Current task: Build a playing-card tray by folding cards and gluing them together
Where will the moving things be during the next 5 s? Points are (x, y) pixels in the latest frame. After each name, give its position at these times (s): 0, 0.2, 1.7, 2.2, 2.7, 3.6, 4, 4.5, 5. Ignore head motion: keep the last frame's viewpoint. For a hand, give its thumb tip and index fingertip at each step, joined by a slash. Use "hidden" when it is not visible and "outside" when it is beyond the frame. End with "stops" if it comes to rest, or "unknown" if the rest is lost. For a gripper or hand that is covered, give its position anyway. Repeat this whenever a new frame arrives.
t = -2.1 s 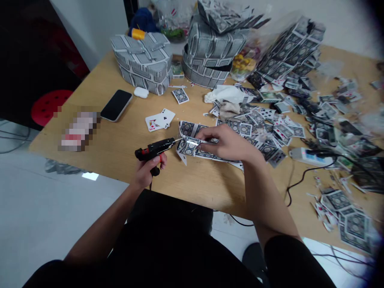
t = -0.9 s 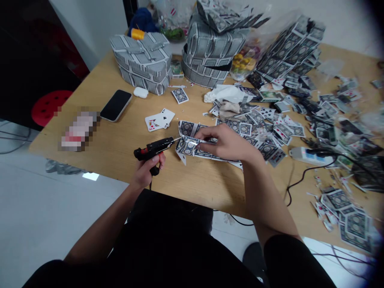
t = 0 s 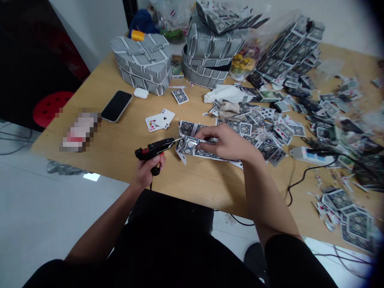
black hot glue gun: (154, 149) (154, 149) (157, 150) (155, 148) (153, 147) (141, 150) (153, 155) (159, 154) (181, 152)
playing-card tray: (209, 146) (209, 146) (209, 145) (209, 146) (209, 147) (211, 148) (216, 151) stops
left hand: (160, 156)/(162, 165) (161, 156)/(162, 165) (163, 157)/(161, 167) (160, 155)/(154, 168) (159, 155)/(151, 166) (153, 158)/(154, 165) (166, 163)/(166, 168) (172, 160)/(170, 164) (185, 159)/(178, 163)
right hand: (199, 147)/(196, 147) (200, 147)/(196, 147) (200, 146)/(198, 147) (200, 147)/(198, 148) (200, 149)/(196, 149) (195, 150)/(196, 148) (197, 145)/(210, 147) (198, 134)/(204, 139) (199, 136)/(200, 140)

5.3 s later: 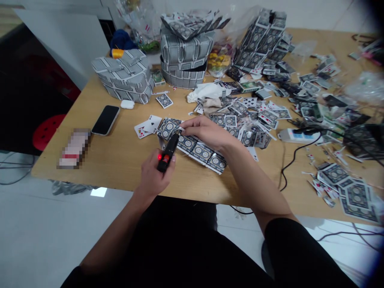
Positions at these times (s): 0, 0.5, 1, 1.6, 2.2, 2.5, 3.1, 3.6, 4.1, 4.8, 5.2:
black hot glue gun: (169, 152) (169, 153) (169, 152) (169, 155) (170, 158) (170, 160) (151, 170) (113, 154) (120, 151) (108, 155) (111, 158)
playing-card tray: (196, 145) (195, 145) (195, 145) (194, 146) (194, 147) (193, 149) (192, 150) (199, 147) (199, 151) (195, 153) (194, 152)
left hand: (173, 159)/(166, 164) (173, 158)/(166, 164) (172, 158)/(168, 163) (171, 160)/(166, 165) (171, 164)/(165, 169) (170, 167)/(164, 173) (158, 173)/(152, 175) (121, 158)/(120, 160) (129, 155)/(122, 156) (116, 159)/(107, 168) (117, 166)/(98, 154)
right hand: (180, 135)/(180, 140) (180, 136)/(180, 141) (180, 136)/(179, 141) (179, 136)/(184, 141) (178, 139)/(180, 144) (177, 141)/(180, 147) (177, 143)/(179, 147) (171, 166)/(164, 163) (218, 173)/(210, 167) (272, 142)/(273, 139) (261, 145)/(260, 143)

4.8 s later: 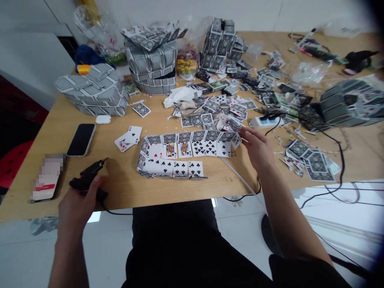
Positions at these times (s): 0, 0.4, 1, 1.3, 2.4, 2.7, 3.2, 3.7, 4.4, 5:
playing-card tray: (181, 155) (180, 155) (180, 153) (180, 154) (179, 153) (179, 154) (179, 155) (177, 156) (174, 158) (175, 159)
left hand: (100, 179)/(92, 191) (101, 187)/(78, 178) (175, 178)/(175, 168) (171, 179)/(169, 178) (191, 177)/(188, 177) (190, 178)/(187, 178) (188, 182)/(187, 181) (188, 179)/(186, 179) (189, 179)/(186, 179) (188, 184)/(188, 183)
right hand: (244, 132)/(244, 130) (235, 137)/(235, 135) (228, 164)/(230, 159) (202, 179)/(196, 177) (229, 145)/(224, 146) (225, 154)/(223, 153) (219, 143)/(213, 149) (215, 145)/(211, 147) (210, 155)/(206, 155) (213, 157)/(209, 154)

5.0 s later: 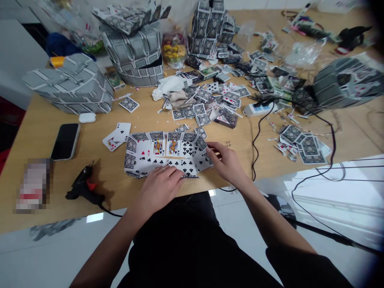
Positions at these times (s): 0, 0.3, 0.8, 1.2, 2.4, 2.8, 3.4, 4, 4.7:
right hand: (207, 149)/(202, 146) (209, 148)/(203, 144) (206, 150)/(202, 145) (205, 154)/(202, 139) (193, 150)/(183, 153) (193, 151)/(188, 153) (196, 153)/(186, 152) (194, 154)/(186, 151) (207, 142)/(199, 133)

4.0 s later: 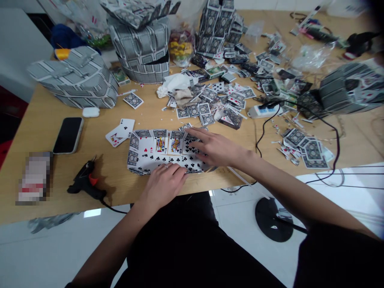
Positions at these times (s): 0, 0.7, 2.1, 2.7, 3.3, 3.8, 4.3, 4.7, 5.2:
left hand: (186, 174)/(184, 174) (187, 172)/(185, 172) (186, 172)/(187, 170) (184, 173)/(182, 173) (181, 173)/(181, 173) (181, 173)/(182, 173) (185, 175)/(186, 171) (135, 155)/(123, 139) (133, 153)/(125, 138)
right hand: (197, 154)/(189, 150) (212, 142)/(204, 132) (206, 161)/(203, 146) (209, 173)/(204, 172) (209, 171)/(204, 171) (207, 173)/(201, 172) (199, 177)/(199, 163) (188, 182)/(207, 137) (181, 174)/(190, 136)

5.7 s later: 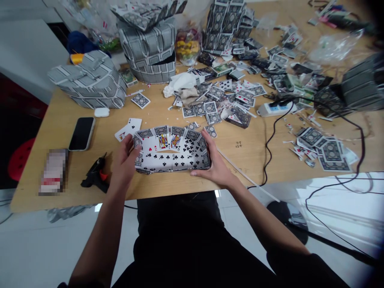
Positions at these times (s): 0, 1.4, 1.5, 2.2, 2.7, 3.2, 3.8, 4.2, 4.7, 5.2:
left hand: (140, 146)/(133, 134) (153, 131)/(153, 133) (152, 131)/(153, 133) (159, 136)/(155, 135) (161, 138)/(160, 141) (165, 141)/(162, 142) (178, 173)/(176, 157) (187, 177)/(185, 179) (188, 180)/(190, 175) (139, 138)/(138, 132)
right hand: (189, 174)/(200, 131) (183, 132)/(179, 131) (183, 132)/(179, 132) (183, 134)/(179, 131) (183, 135)/(180, 133) (183, 138)/(179, 136) (215, 148)/(204, 136) (207, 157)/(198, 141) (198, 159)/(197, 144) (189, 178)/(193, 149)

